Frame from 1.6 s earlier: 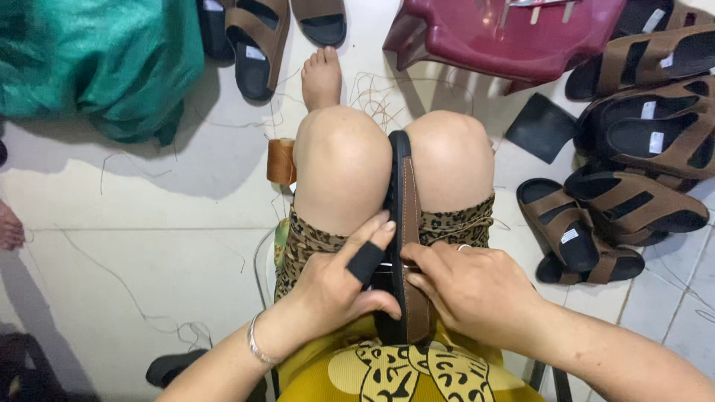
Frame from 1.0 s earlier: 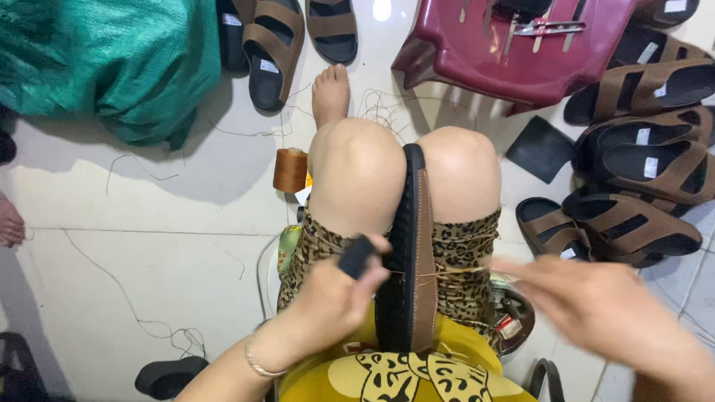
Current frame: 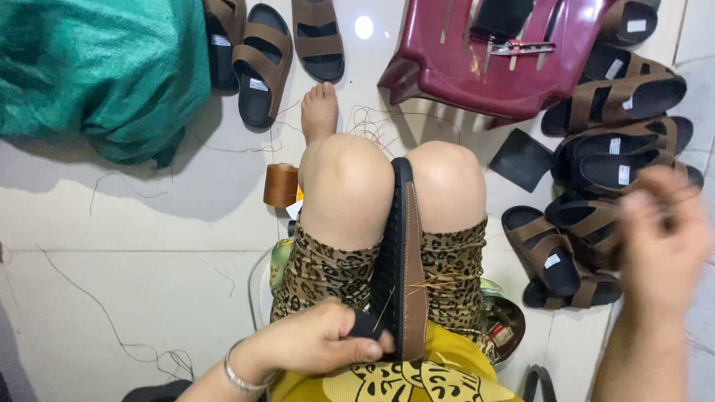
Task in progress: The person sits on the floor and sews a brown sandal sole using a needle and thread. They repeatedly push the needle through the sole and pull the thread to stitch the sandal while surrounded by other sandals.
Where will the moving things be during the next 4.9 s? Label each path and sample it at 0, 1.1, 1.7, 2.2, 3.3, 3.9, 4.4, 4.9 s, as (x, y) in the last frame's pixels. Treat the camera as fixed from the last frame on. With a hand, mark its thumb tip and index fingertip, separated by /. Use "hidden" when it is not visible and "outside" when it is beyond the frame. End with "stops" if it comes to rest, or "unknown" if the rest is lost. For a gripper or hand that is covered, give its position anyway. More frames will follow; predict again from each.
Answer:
brown sandal with black sole: (404, 261) (404, 261) (400, 256) (405, 262) (404, 260) (404, 262) (404, 267) (389, 280)
sewing awl needle: (664, 212) (428, 291) (434, 280) (423, 281) (403, 275) (479, 287) (499, 300) (474, 318)
brown stitching thread: (438, 284) (437, 268) (409, 280) (387, 289) hidden (426, 285) (430, 286) (427, 320)
left hand: (380, 351)/(389, 356) (383, 309)/(375, 245) (401, 314)/(390, 240) (373, 292)/(368, 275) (384, 303)/(381, 274) (412, 334)/(386, 250) (415, 333)/(382, 248) (398, 351)/(366, 271)
right hand: (628, 198)/(645, 179) (453, 308)/(423, 279) (470, 313)/(421, 274) (432, 292)/(425, 256) (413, 286)/(407, 256) (458, 296)/(451, 304) (465, 300)/(463, 308) (442, 335)/(439, 300)

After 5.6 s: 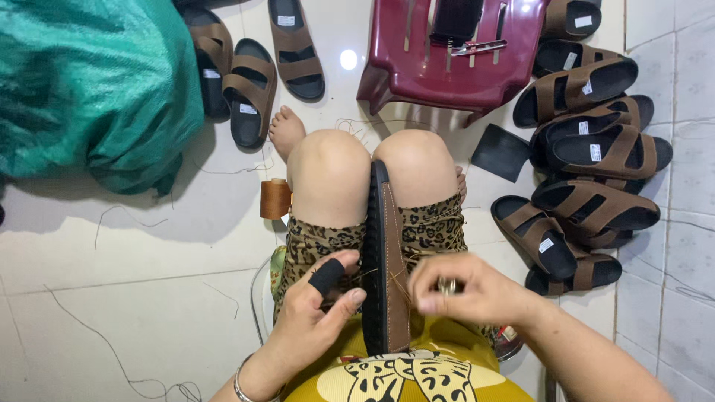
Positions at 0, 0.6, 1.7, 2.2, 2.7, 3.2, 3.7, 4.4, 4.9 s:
sewing awl needle: (448, 286) hidden (452, 277) (431, 270) (416, 266) (397, 262) (493, 263) (415, 277) (431, 257)
brown stitching thread: (391, 275) (399, 269) (411, 232) (402, 261) (385, 265) (370, 270) (411, 262) (359, 252) (400, 266)
left hand: (359, 294)/(357, 261) (355, 289)/(358, 268) (232, 134)/(267, 139) (295, 225)/(276, 206) (382, 300)/(372, 222) (360, 268)/(353, 254) (344, 263)/(348, 251) (353, 289)/(358, 310) (363, 265)/(386, 261)
right hand: (417, 308)/(422, 310) (422, 264)/(452, 274) (422, 276)/(418, 303) (463, 273)/(438, 232) (444, 284)/(403, 261) (405, 272)/(398, 244) (490, 266)/(464, 243) (392, 277)/(377, 274) (447, 253)/(438, 236)

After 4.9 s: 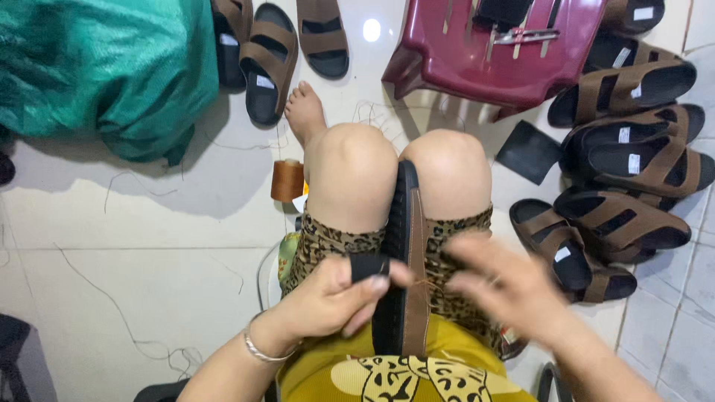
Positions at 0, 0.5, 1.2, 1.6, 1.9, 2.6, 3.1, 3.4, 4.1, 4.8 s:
sewing awl needle: (454, 277) (474, 257) (439, 271) (400, 262) (420, 267) (435, 273) (404, 264) (405, 263) (450, 255) (498, 246)
brown stitching thread: (420, 284) (420, 260) (403, 272) (392, 278) (384, 284) (389, 267) (386, 264) (385, 262) (382, 258) (432, 273)
left hand: (384, 284)/(407, 280) (302, 132)/(318, 151) (399, 301)/(396, 223) (402, 297)/(387, 224) (358, 292)/(365, 298) (380, 274)/(382, 242) (391, 286)/(389, 251) (385, 273)/(385, 233) (427, 299)/(411, 307) (384, 303)/(366, 328)
right hand: (470, 271)/(463, 253) (449, 258)/(448, 275) (458, 290)/(424, 263) (408, 272)/(411, 254) (425, 277)/(427, 244) (448, 284)/(422, 259) (412, 276)/(415, 260) (421, 277)/(418, 245) (458, 254)/(447, 265) (473, 251)/(473, 252)

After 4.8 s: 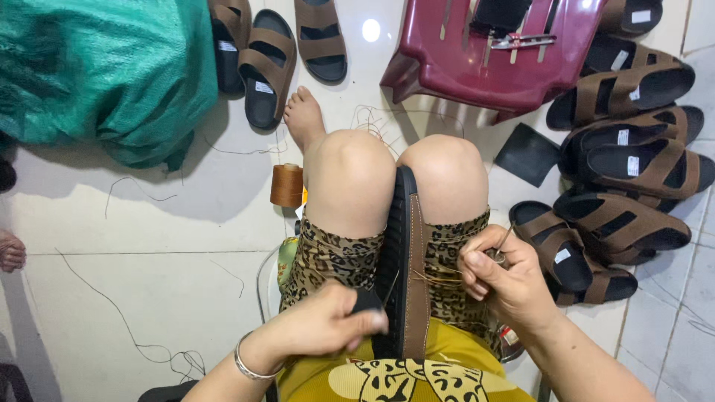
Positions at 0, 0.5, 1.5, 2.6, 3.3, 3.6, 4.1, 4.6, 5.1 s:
sewing awl needle: (497, 251) (497, 263) (435, 267) (426, 267) (466, 275) (502, 243) (512, 247) (551, 207) (440, 259)
brown stitching thread: (431, 278) (431, 270) hidden hidden (391, 261) (390, 264) (429, 263) (433, 258) hidden
left hand: (384, 308)/(365, 333) (313, 142)/(334, 141) (396, 295)/(389, 213) (391, 274)/(399, 257) (437, 316)/(420, 313) (375, 268)/(372, 266) (342, 174)/(349, 163) (244, 158)/(227, 150) (398, 296)/(396, 213)
right hand: (472, 256)/(473, 257) (459, 262)/(459, 260) (459, 286)/(421, 260) (442, 280)/(427, 249) (442, 281)/(424, 276) (466, 252)/(468, 251) (483, 252)/(481, 249) (522, 224)/(528, 187) (463, 278)/(424, 253)

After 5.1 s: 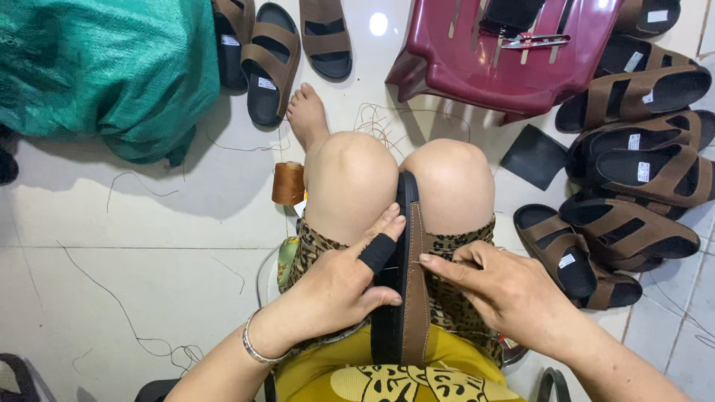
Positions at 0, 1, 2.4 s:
sewing awl needle: (442, 264) (436, 263) (512, 275)
left hand: (399, 301)/(399, 218) (400, 272)/(408, 258) (360, 163)/(375, 149)
right hand: (466, 284)/(426, 258) (454, 277)/(435, 249) (480, 278)/(478, 280)

